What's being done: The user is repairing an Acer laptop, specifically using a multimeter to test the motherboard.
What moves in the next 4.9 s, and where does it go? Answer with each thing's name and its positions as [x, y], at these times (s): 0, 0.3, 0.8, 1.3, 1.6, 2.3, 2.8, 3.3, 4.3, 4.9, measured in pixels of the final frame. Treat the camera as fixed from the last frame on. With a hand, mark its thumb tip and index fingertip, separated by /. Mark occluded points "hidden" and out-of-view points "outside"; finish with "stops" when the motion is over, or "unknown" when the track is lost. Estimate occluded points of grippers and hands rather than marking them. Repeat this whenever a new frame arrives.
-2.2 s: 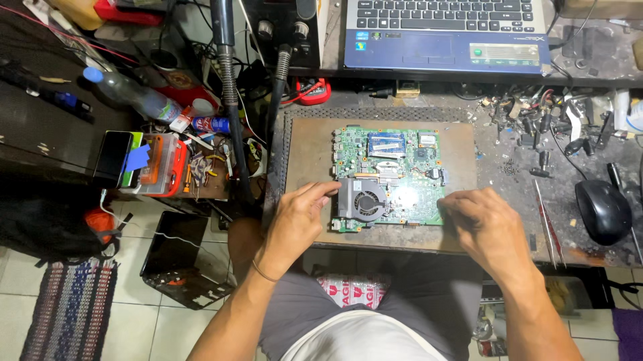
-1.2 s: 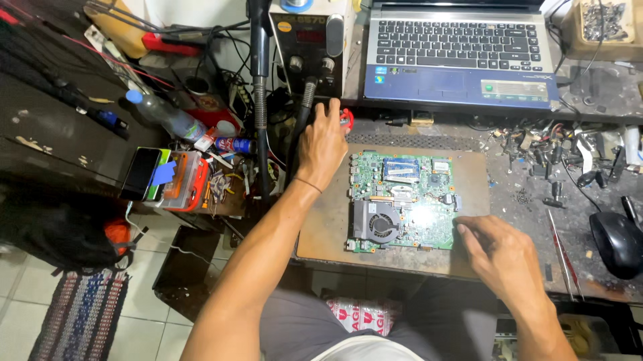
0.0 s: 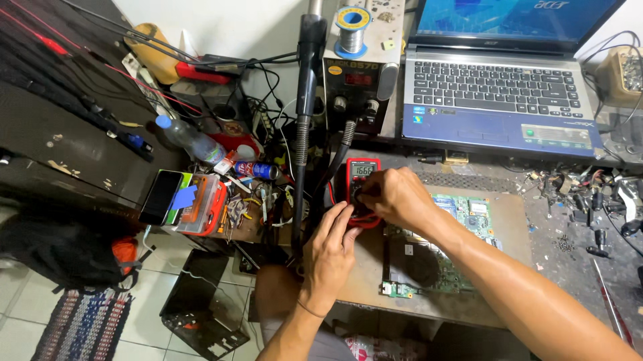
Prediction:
test probe with red lead: hidden hidden hidden hidden hidden hidden hidden hidden [197, 259] outside
test probe with black lead: hidden hidden hidden hidden hidden hidden hidden hidden [172, 240] [298, 356]
left hand: [354, 227]/[352, 208] [356, 227]/[352, 208] [357, 226]/[353, 210] [359, 225]/[354, 209] [359, 226]/[355, 209] [289, 140]/[293, 130] [332, 115]/[335, 95] [330, 135]/[335, 132] [149, 220]/[162, 214] [280, 326]/[293, 322]
right hand: [364, 196]/[365, 197] [365, 194]/[361, 193] [377, 199]/[364, 204] [383, 200]/[362, 206] [384, 198]/[361, 204] [430, 203]/[413, 193] [513, 307]/[497, 299] [504, 305]/[490, 300] [449, 326]/[435, 312] outside

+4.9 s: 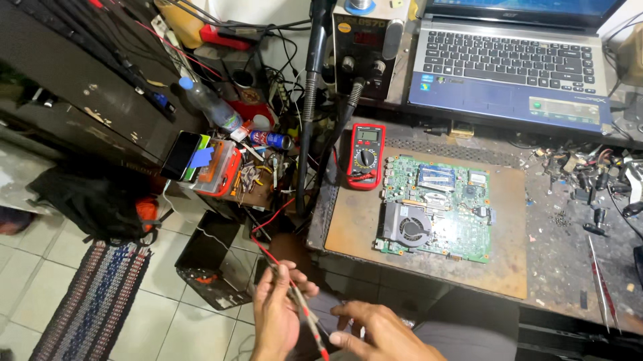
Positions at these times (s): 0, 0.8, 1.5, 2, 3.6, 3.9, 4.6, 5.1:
test probe with red lead: [313, 331] [400, 322] outside outside [630, 302] [521, 302] [517, 274] [500, 253]
test probe with black lead: [295, 295] [355, 324] [340, 336] [330, 334] hidden hidden [424, 234] [420, 217]
left hand: [281, 267]/[293, 266] [337, 290]/[356, 291] [309, 317]/[340, 303] [283, 308]/[330, 295] unknown
right hand: [331, 336]/[333, 313] [404, 338]/[403, 337] outside/[378, 359] outside outside/[642, 289] [495, 278]/[499, 266] [479, 265]/[469, 256] [467, 249]/[457, 243]

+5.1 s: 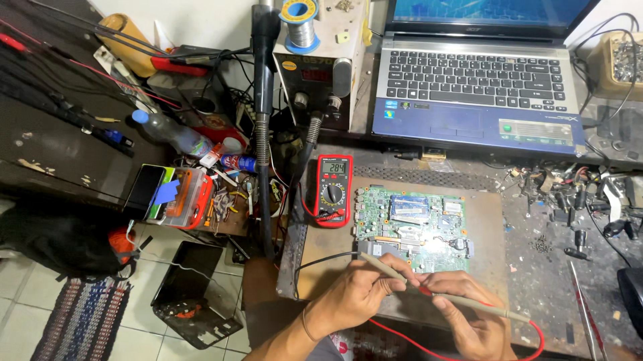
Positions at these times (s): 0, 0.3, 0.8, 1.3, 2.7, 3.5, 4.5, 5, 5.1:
test probe with red lead: [473, 304] [470, 307] [421, 283] [406, 294] stops
test probe with black lead: [386, 269] [382, 273] [347, 258] [338, 264] stops
left hand: [405, 280]/[413, 284] [409, 288]/[412, 283] [372, 265]/[377, 267] [353, 266]/[363, 272] stops
right hand: [438, 299]/[429, 290] [432, 301]/[423, 290] [400, 283]/[390, 253] [330, 191]/[342, 193] [328, 192]/[334, 193] stops

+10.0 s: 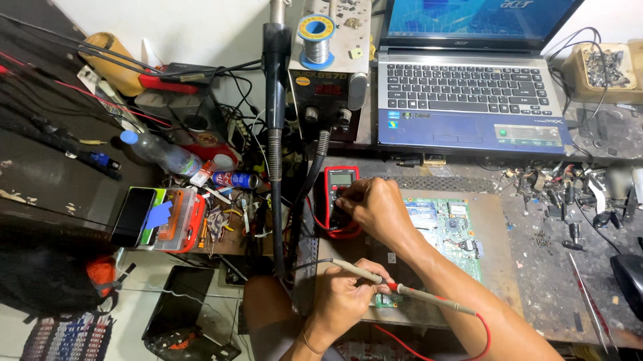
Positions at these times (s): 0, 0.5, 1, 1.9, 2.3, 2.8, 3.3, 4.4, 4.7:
test probe with red lead: [432, 299] [432, 299] [430, 300] [430, 296] [435, 295] [435, 287] [427, 278] [424, 288] [421, 290]
test probe with black lead: [359, 270] [360, 269] [361, 265] [365, 264] [367, 267] [352, 266] [350, 270] [343, 265] [343, 265]
left hand: [372, 279]/[387, 283] [374, 279]/[386, 283] [375, 278]/[383, 274] [373, 276]/[383, 273] [382, 280]/[388, 275] [383, 273]/[389, 270] [386, 271]/[383, 265] [376, 269]/[384, 272] [373, 273]/[381, 274]
right hand: [340, 201]/[343, 202] [340, 200]/[343, 202] [340, 201]/[342, 202] [399, 303]/[390, 265] [408, 292]/[395, 271] [403, 282]/[398, 280] [397, 274]/[390, 273] [381, 221]/[380, 218] [340, 206]/[346, 204]

